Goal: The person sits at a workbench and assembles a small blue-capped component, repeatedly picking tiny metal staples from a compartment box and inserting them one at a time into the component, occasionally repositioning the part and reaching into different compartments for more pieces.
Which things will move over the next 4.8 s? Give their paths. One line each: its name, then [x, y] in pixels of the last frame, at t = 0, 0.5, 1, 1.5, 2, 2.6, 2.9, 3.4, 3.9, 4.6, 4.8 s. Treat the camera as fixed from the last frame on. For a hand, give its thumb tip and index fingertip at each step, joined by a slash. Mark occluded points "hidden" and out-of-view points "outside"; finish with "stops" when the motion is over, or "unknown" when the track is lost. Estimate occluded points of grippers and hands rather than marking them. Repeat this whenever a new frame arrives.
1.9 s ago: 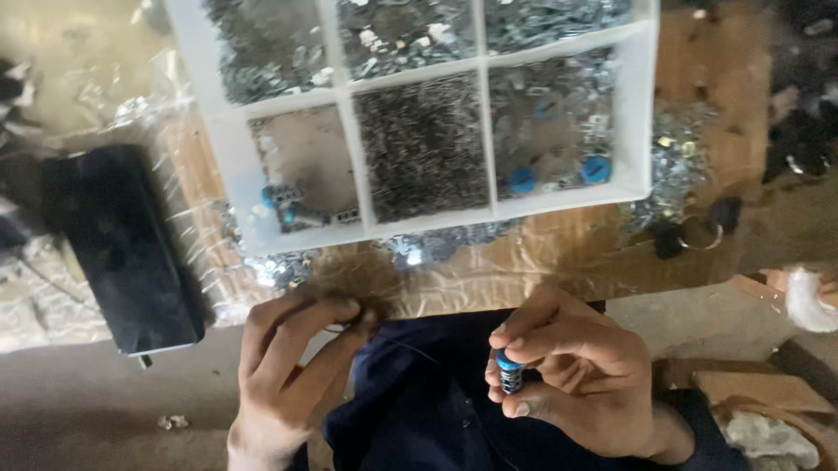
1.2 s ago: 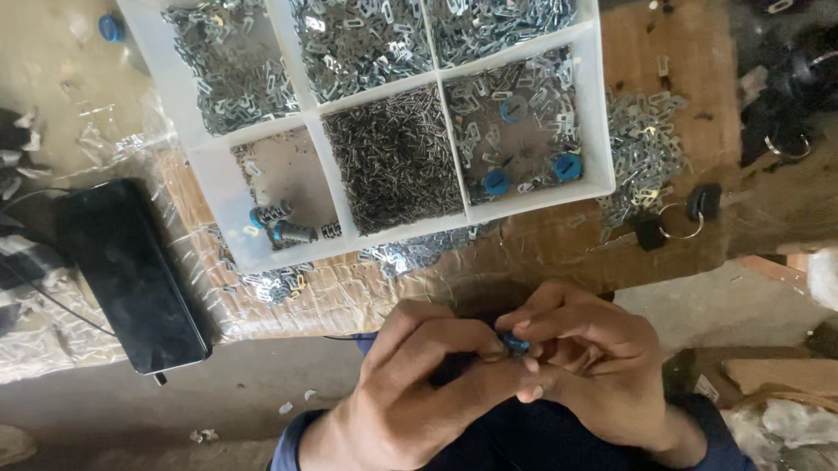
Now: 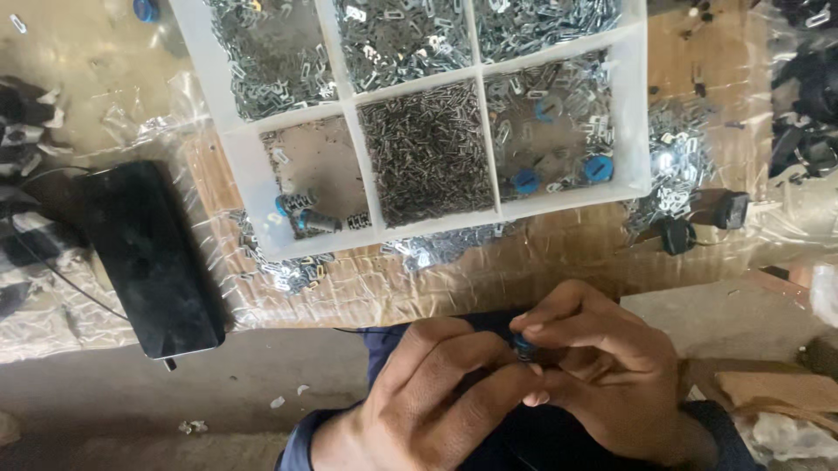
blue-capped lock cylinder: [525, 351] [562, 365] [582, 367] [530, 350] [554, 395] [587, 374] [646, 366] [628, 352] [536, 338] [535, 338] [548, 395]
left hand: [503, 398]/[510, 377] [513, 364]/[497, 315] [472, 322]/[456, 277] [485, 360]/[470, 354] [549, 418]/[552, 373] [566, 373]/[565, 320] [592, 282]/[580, 222] [513, 350]/[521, 323] [448, 339]/[463, 329] [514, 386]/[529, 359] [556, 422]/[556, 368]
right hand: [533, 384]/[531, 333] [560, 398]/[562, 338] [577, 392]/[589, 334] [533, 379]/[540, 322] [572, 426]/[559, 368] [592, 411]/[594, 345] [648, 401]/[665, 337] [629, 393]/[639, 322] [537, 377]/[542, 310] [539, 373]/[538, 314] [582, 421]/[570, 368]

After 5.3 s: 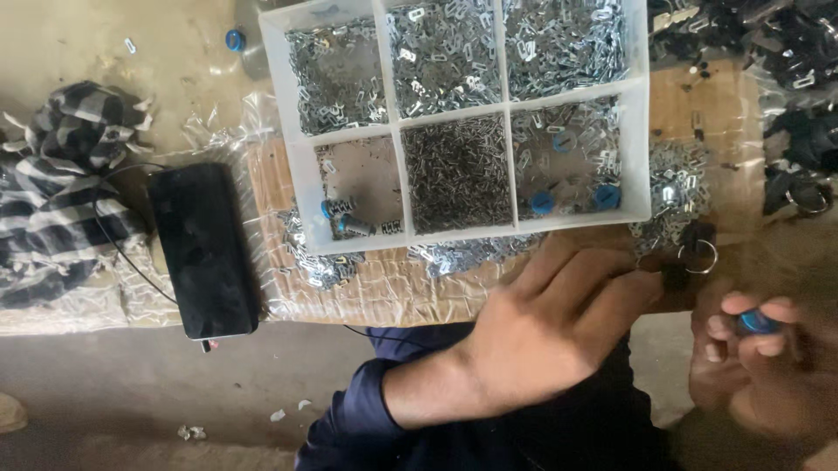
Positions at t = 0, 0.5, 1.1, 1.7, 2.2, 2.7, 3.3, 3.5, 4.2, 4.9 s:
blue-capped lock cylinder: [756, 323] outside [516, 367] hidden hidden hidden hidden hidden hidden hidden
pair of black-headed keys on a ring: [689, 258] [709, 233] [430, 408] hidden hidden hidden hidden hidden hidden hidden
blue-capped lock cylinder: [338, 208] [338, 208] [338, 208] hidden hidden hidden [510, 178] [524, 161] [522, 172] [537, 140]
left hand: [649, 298]/[653, 270] [679, 292]/[686, 259] [480, 396]/[471, 378] [345, 247]/[329, 204] [356, 242]/[350, 204] [400, 240]/[415, 217] [475, 191]/[472, 166] [480, 192]/[472, 168] [491, 189]/[479, 176] [480, 169]/[471, 147]
right hand: [772, 344]/[758, 328] [835, 337]/[826, 316] [535, 362]/[530, 325] [515, 373]/[496, 310] [415, 278]/[414, 252] [504, 216]/[479, 177] [532, 172]/[509, 140] [547, 168]/[520, 124] [530, 189]/[530, 138] [536, 164]/[545, 106]

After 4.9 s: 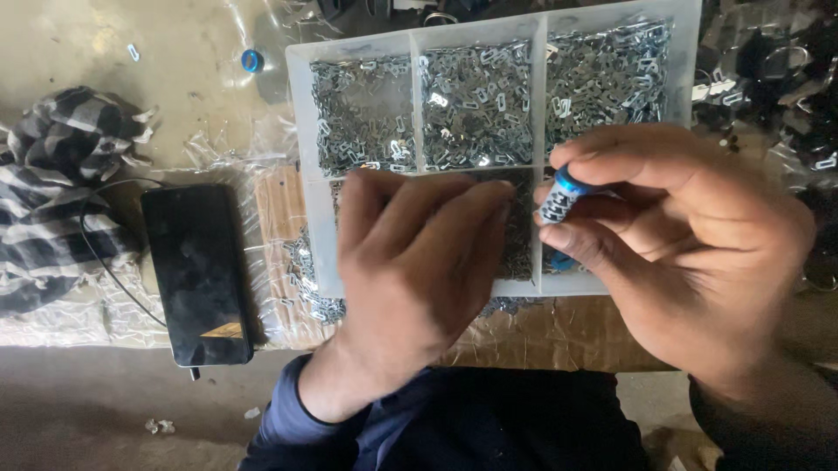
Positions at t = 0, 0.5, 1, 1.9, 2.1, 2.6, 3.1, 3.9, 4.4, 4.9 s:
blue-capped lock cylinder: [562, 196] [534, 222] [520, 227] [526, 234] [525, 231] [555, 191] [546, 233] [564, 189] [550, 239] [564, 186]
left hand: [501, 219]/[496, 200] [506, 239]/[493, 226] [518, 245]/[497, 230] [492, 255]/[460, 238] [502, 251]/[466, 236] [507, 217]/[494, 206] [505, 253]/[468, 237] [508, 228]/[497, 215] [513, 258]/[477, 247] [513, 227]/[509, 202]
right hand: [560, 222]/[576, 168] [538, 238]/[550, 185] [533, 252]/[536, 216] [537, 253]/[543, 216] [534, 250]/[542, 218] [559, 220]/[570, 151] [553, 246]/[568, 206] [564, 221]/[581, 163] [541, 261]/[564, 219] [567, 219]/[585, 157]

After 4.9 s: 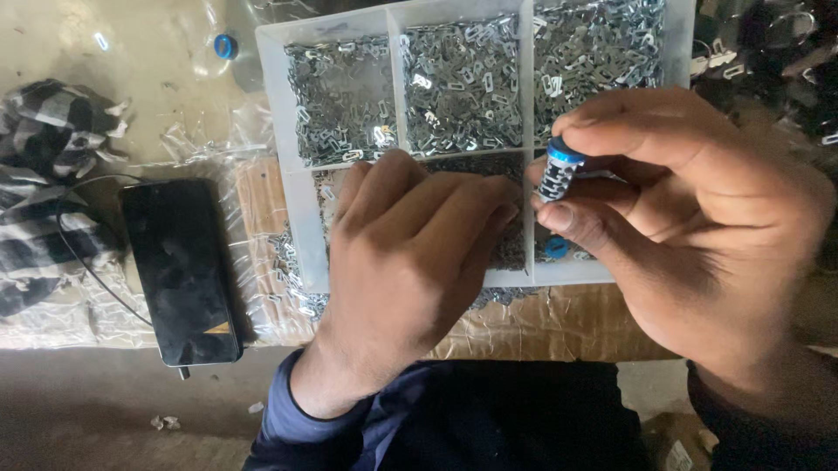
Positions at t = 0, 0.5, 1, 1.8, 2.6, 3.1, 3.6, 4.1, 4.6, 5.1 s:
blue-capped lock cylinder: [559, 170] [545, 228] [562, 182] [524, 219] [547, 186] [542, 222] [543, 162] [581, 397] [579, 374] [631, 349]
left hand: [506, 214]/[500, 187] [497, 242]/[441, 206] [509, 230]/[482, 216] [504, 246]/[489, 228] [502, 216]/[488, 199] [519, 242]/[494, 226] [494, 213]/[492, 197] [595, 321]/[610, 270] outside [477, 369]/[487, 357]
right hand: [561, 204]/[579, 138] [537, 257]/[567, 206] [553, 210]/[581, 135] [540, 235]/[537, 201] [552, 211]/[566, 155] [534, 238]/[552, 200] [550, 213]/[568, 134] [578, 416]/[600, 381] [572, 395]/[597, 369] [626, 371]/[661, 343]

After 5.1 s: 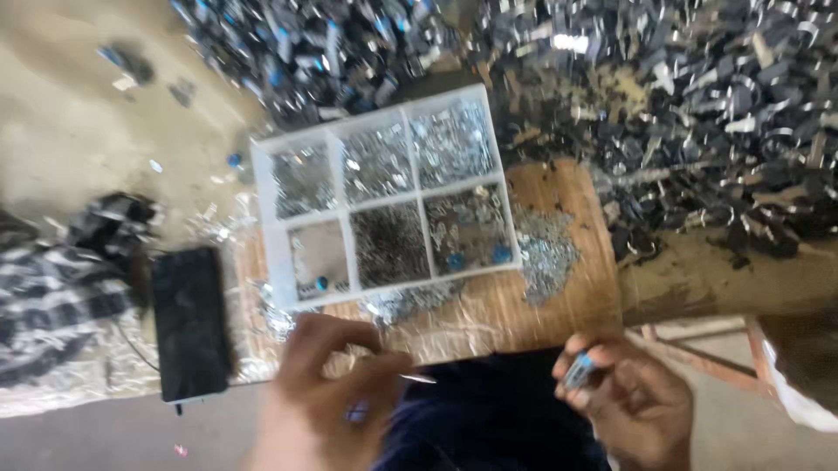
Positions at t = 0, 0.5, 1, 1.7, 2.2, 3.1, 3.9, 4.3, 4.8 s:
blue-capped lock cylinder: [579, 370] [622, 303] [644, 321] [539, 424] [491, 421] [440, 415] [445, 422] [452, 412] [428, 435]
pair of black-headed keys on a ring: [373, 392] [580, 315] [564, 299] stops
left hand: [420, 374]/[423, 358] [549, 351]/[549, 332] [450, 390]/[455, 371] [470, 371]/[466, 315] [419, 405]/[426, 386] [377, 377]/[352, 330] [379, 398]/[363, 365] [421, 424]/[403, 412] [409, 425]/[395, 396]
right hand: [582, 395]/[599, 358] [622, 337]/[657, 307] [627, 354]/[670, 302] [540, 452]/[550, 402] [494, 450]/[497, 393] [449, 442]/[439, 395] [452, 449]/[443, 395] [460, 437]/[455, 386] [441, 459]/[426, 411]

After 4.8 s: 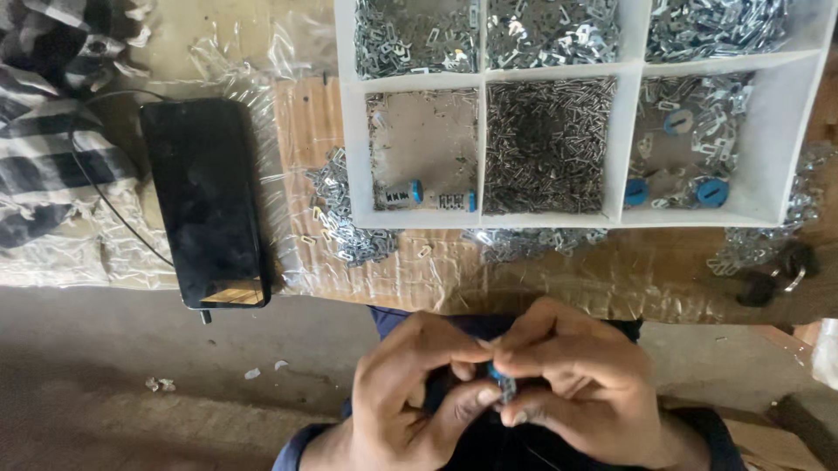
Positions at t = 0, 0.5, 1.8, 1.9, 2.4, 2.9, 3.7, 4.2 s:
blue-capped lock cylinder: [503, 381] [578, 378] [649, 381] [646, 383] [609, 392] [542, 397] [568, 380] [592, 371]
left hand: [483, 369]/[477, 339] [462, 347]/[477, 338] [544, 316]/[548, 312] [548, 324]/[557, 322] [520, 324]/[526, 325] [525, 419]/[536, 409] [569, 395]/[563, 381] [533, 354]/[527, 313]
right hand: [513, 405]/[506, 357] [578, 409]/[592, 348] [636, 408]/[673, 358] [635, 412]/[671, 360] [602, 419]/[627, 363] [556, 424]/[552, 384] [566, 411]/[578, 355] [589, 409]/[597, 347]

